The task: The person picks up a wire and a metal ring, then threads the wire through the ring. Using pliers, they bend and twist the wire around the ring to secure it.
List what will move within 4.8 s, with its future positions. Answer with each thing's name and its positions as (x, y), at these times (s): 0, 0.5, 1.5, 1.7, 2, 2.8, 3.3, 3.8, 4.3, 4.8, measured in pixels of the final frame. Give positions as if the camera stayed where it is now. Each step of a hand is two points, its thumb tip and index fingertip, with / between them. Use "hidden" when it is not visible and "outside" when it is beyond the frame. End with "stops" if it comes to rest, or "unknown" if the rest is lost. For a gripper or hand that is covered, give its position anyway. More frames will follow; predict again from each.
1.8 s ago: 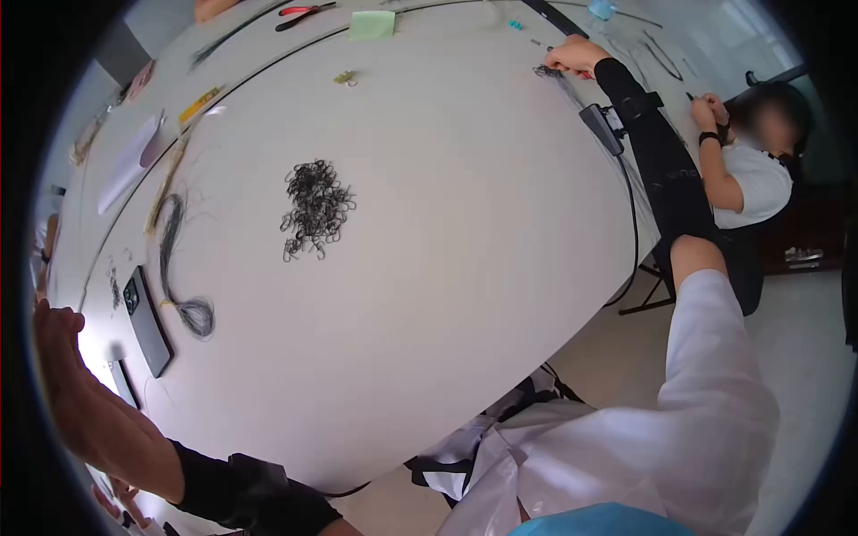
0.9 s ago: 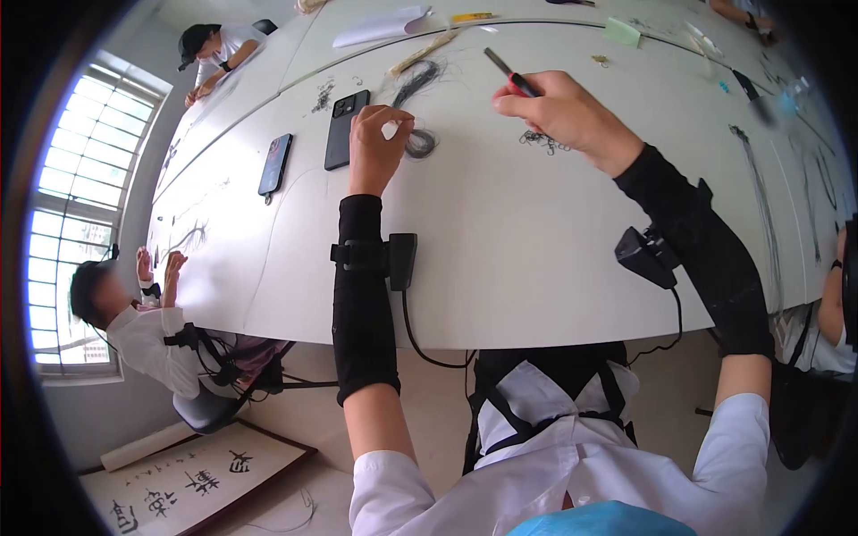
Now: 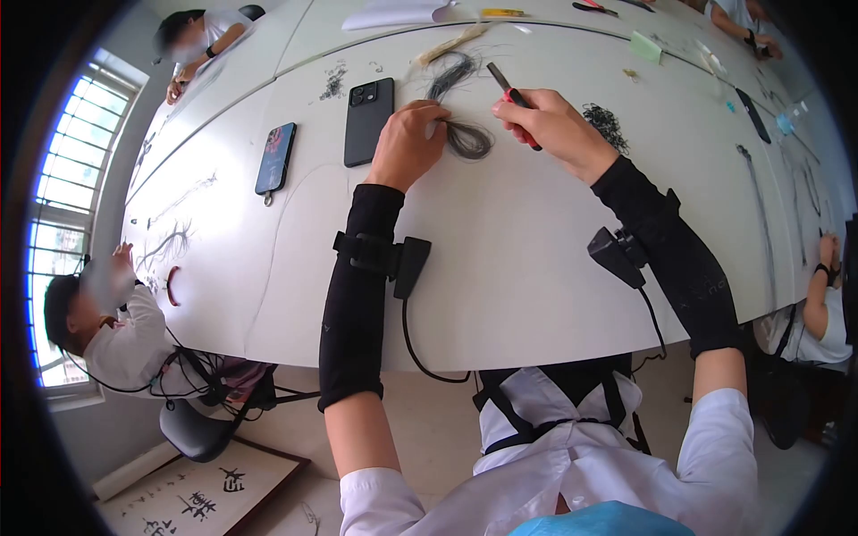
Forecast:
red and black pliers: (516, 102) (759, 77) (707, 80) (703, 85) (718, 86) (720, 93) (719, 95) (694, 91) (673, 96) (668, 96)
thin wire strand: hidden hidden (704, 173) (694, 181) (696, 175) (703, 179) (704, 179) (692, 183) (687, 187) (681, 192)
small dark metal ring: hidden hidden hidden hidden hidden hidden (581, 132) (615, 99) (652, 93) (647, 94)
left hand: (441, 125)/(445, 115) (438, 96)/(445, 77) (682, 118)/(674, 126) (674, 128)/(668, 128) (675, 146)/(667, 145) (574, 135)/(575, 129) (578, 130)/(578, 128) (614, 94)/(610, 104) (648, 85)/(647, 89) (653, 91)/(627, 64)
right hand: (493, 108)/(501, 123) (754, 68)/(739, 65) (700, 81)/(676, 78) (692, 86)/(674, 87) (709, 87)/(688, 77) (716, 88)/(696, 92) (714, 91)/(694, 94) (686, 97)/(668, 98) (667, 100)/(647, 103) (662, 101)/(642, 102)

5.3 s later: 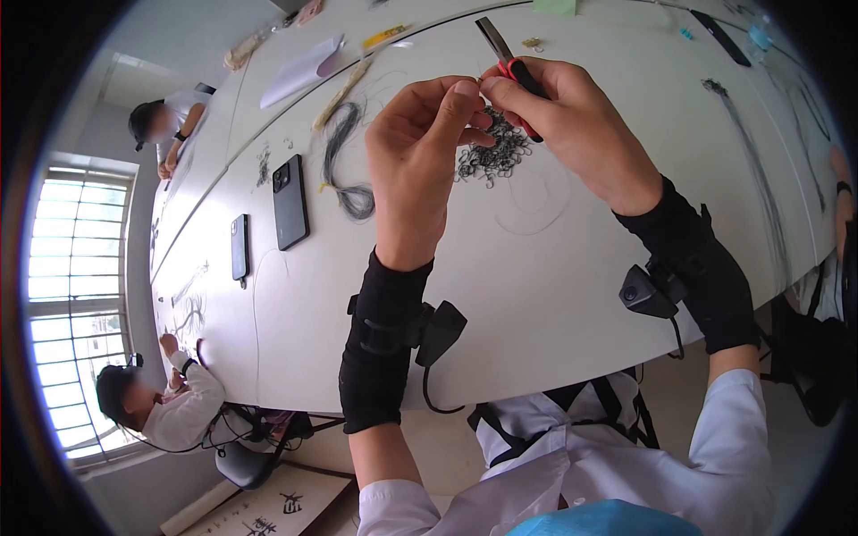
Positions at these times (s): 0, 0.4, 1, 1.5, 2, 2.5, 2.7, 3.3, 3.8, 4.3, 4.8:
red and black pliers: (513, 71) (510, 69) (504, 78) (502, 76) (503, 76) (503, 78) (502, 79) (504, 79) (518, 91) (511, 79) (513, 80)
small dark metal ring: (480, 83) (474, 87) (476, 106) (471, 88) (471, 91) (481, 92) (477, 90) (479, 89) hidden hidden hidden
left hand: (464, 83)/(476, 88) (459, 85)/(471, 89) (463, 91)/(477, 97) (455, 86)/(476, 99) (460, 96)/(476, 97) (466, 93)/(479, 94) (465, 94)/(477, 98) (461, 93)/(476, 92) (495, 126)/(498, 149) (482, 111)/(497, 134) (486, 117)/(494, 138)
right hand: (490, 84)/(489, 99) (488, 85)/(491, 92) (488, 98)/(492, 99) (480, 97)/(485, 103) (484, 97)/(490, 97) (492, 100)/(497, 101) (490, 100)/(496, 101) (487, 103)/(489, 101) (499, 121)/(498, 113) (495, 104)/(505, 103) (494, 109)/(504, 101)

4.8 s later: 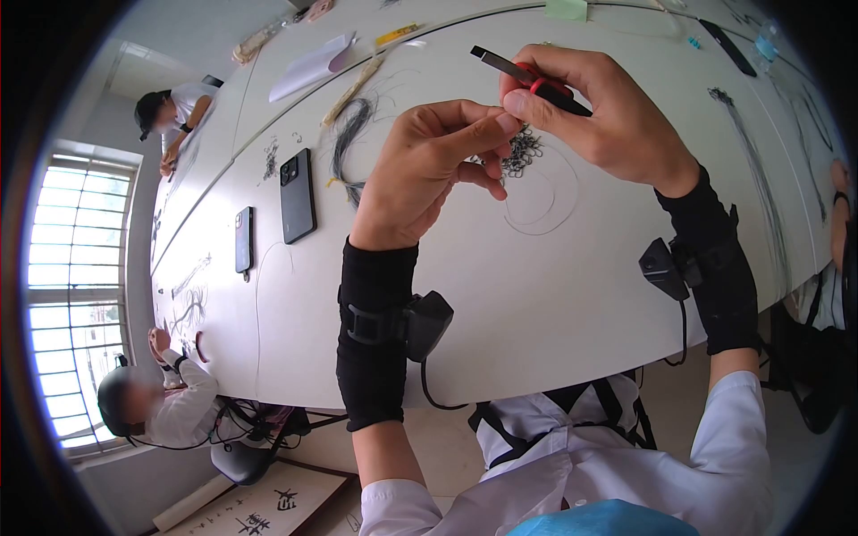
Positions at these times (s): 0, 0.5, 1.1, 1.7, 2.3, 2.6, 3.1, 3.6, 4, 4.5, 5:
red and black pliers: (532, 80) (533, 74) (530, 77) (532, 73) (516, 111) (606, 32) (573, 67) (621, 44) (547, 64) (553, 67) (527, 87)
thin wire strand: (576, 204) (575, 205) (576, 202) (574, 203) (569, 216) (479, 95) (495, 83) (512, 71) (470, 192) (476, 211) (479, 208)
left hand: (505, 115)/(511, 136) (502, 113)/(508, 129) (498, 105)/(509, 125) (496, 104)/(504, 125) (449, 69)/(476, 81) (377, 99)/(397, 119) (518, 150)/(519, 146) (397, 123)/(401, 124) (467, 141)/(463, 139) (468, 149)/(468, 140) (475, 149)/(478, 139)
right hand: (514, 107)/(522, 100) (512, 97)/(517, 92) (510, 101)/(515, 99) (512, 98)/(523, 103) (499, 112)/(478, 130) (594, 20)/(557, 15) (560, 85)/(524, 90) (611, 65)/(588, 67) (516, 88)/(498, 96) (522, 99)/(512, 104) (502, 117)/(511, 125)

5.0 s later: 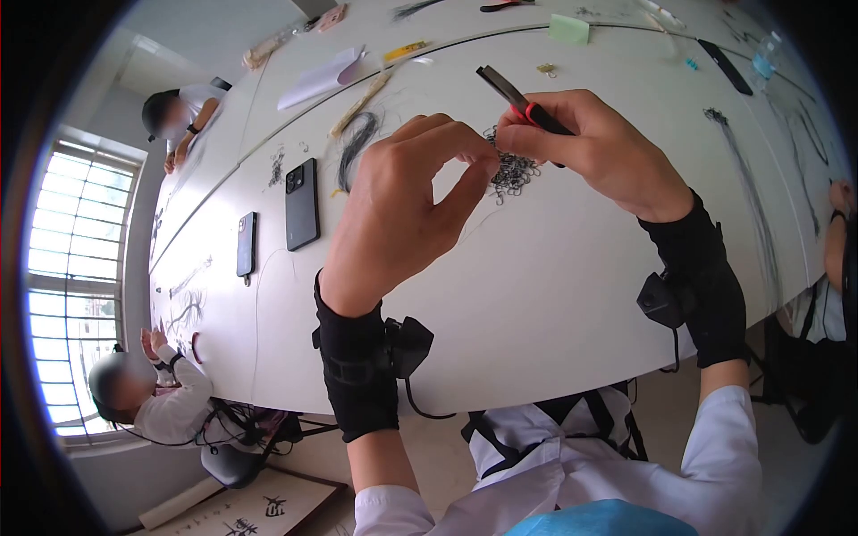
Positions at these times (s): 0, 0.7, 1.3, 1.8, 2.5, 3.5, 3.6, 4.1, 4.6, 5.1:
red and black pliers: (528, 111) (526, 114) (519, 121) (521, 118) (528, 109) (533, 92) (532, 91) (506, 129) (542, 82) (554, 71)
thin wire strand: (480, 222) (475, 228) (476, 225) (479, 225) (478, 224) (490, 213) (489, 211) (475, 217) (519, 214) (526, 174)
small dark metal ring: hidden hidden (492, 147) (496, 139) (493, 135) hidden hidden hidden hidden (490, 113)
left hand: (479, 168)/(481, 158) (476, 155)/(471, 144) (473, 160)/(475, 149) (479, 152)/(487, 141) (481, 150)/(475, 140) (494, 148)/(495, 135) (494, 146)/(490, 133) (462, 117)/(457, 106) (503, 138)/(504, 128) (486, 125)/(478, 117)
right hand: (504, 139)/(512, 146) (507, 143)/(519, 151) (498, 149)/(500, 158) (506, 144)/(510, 157) (506, 139)/(505, 148) (506, 117)/(521, 124) (504, 120)/(517, 128) (499, 134)/(508, 114) (517, 111)/(519, 114) (530, 100)/(539, 110)

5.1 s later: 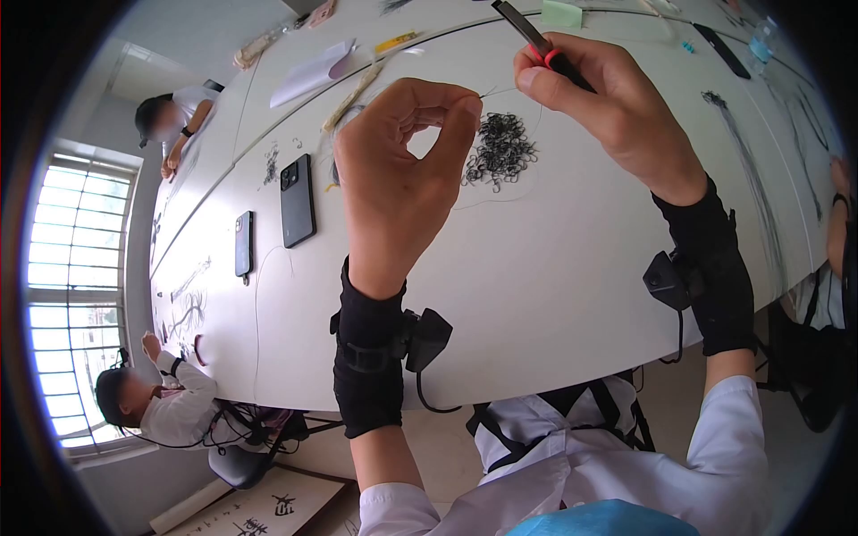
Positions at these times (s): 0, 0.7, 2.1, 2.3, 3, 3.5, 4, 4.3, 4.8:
red and black pliers: (544, 51) (546, 61) (548, 53) (546, 51) (528, 85) (530, 72) (549, 56) (522, 89) (539, 59)
thin wire strand: (520, 158) (540, 142) (536, 144) (538, 144) (507, 201) (522, 218) (524, 202) (518, 223) (523, 223)
small dark metal ring: (480, 96) hidden (517, 109) (516, 108) (487, 93) (494, 92) (519, 107) (479, 83) (503, 91)
left hand: (476, 109)/(468, 101) (496, 133)/(490, 126) (496, 120)/(494, 106) (500, 122)/(498, 106) (475, 106)/(467, 98) (482, 108)/(476, 96) (500, 118)/(493, 106) (471, 99)/(466, 94) (488, 108)/(484, 98)
right hand: (520, 81)/(531, 92) (517, 92)/(534, 98) (510, 84)/(523, 94) (513, 80)/(526, 95) (498, 112)/(520, 96) (500, 102)/(509, 107) (516, 87)/(529, 88) (496, 117)/(517, 111) (512, 84)/(524, 95)

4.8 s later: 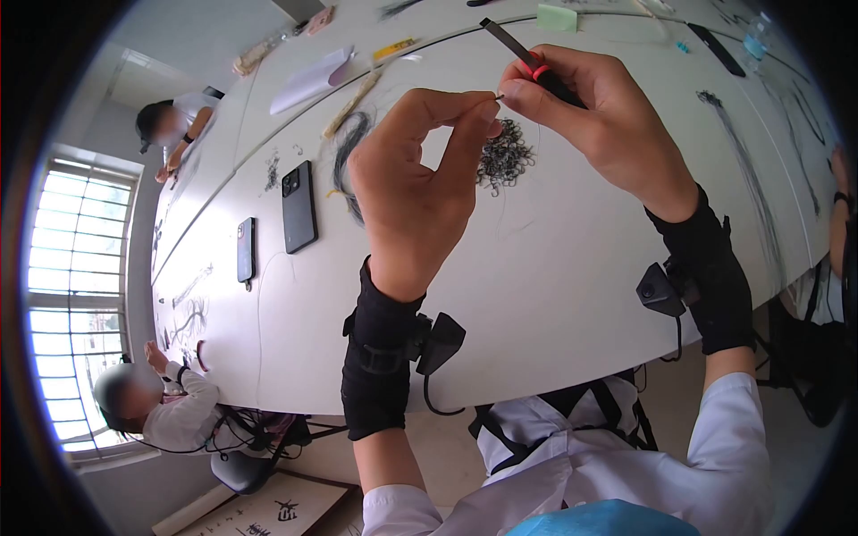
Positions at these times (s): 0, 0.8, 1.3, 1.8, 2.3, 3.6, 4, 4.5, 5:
red and black pliers: (534, 66) (525, 78) (544, 64) (518, 97) (533, 71) (530, 70) (529, 75) (521, 87) (518, 84)
thin wire strand: (520, 225) (519, 220) (528, 204) (518, 198) (516, 210) (521, 201) (498, 221) (533, 199) (471, 239)
small dark metal ring: (499, 98) (482, 87) (518, 112) (510, 107) (503, 101) (495, 101) (479, 89) stops
left hand: (485, 115)/(481, 105) (471, 105)/(464, 98) (501, 123)/(496, 118) (474, 104)/(464, 107) (491, 117)/(484, 112) (485, 118)/(476, 100) (467, 100)/(475, 99) (482, 118)/(475, 107) (475, 105)/(469, 101)
right hand: (508, 91)/(520, 101) (502, 102)/(518, 109) (514, 90)/(529, 96) (498, 117)/(512, 105) (509, 92)/(515, 110) (504, 93)/(506, 109) (503, 93)/(506, 120) (495, 111)/(507, 106) (499, 110)/(495, 124)

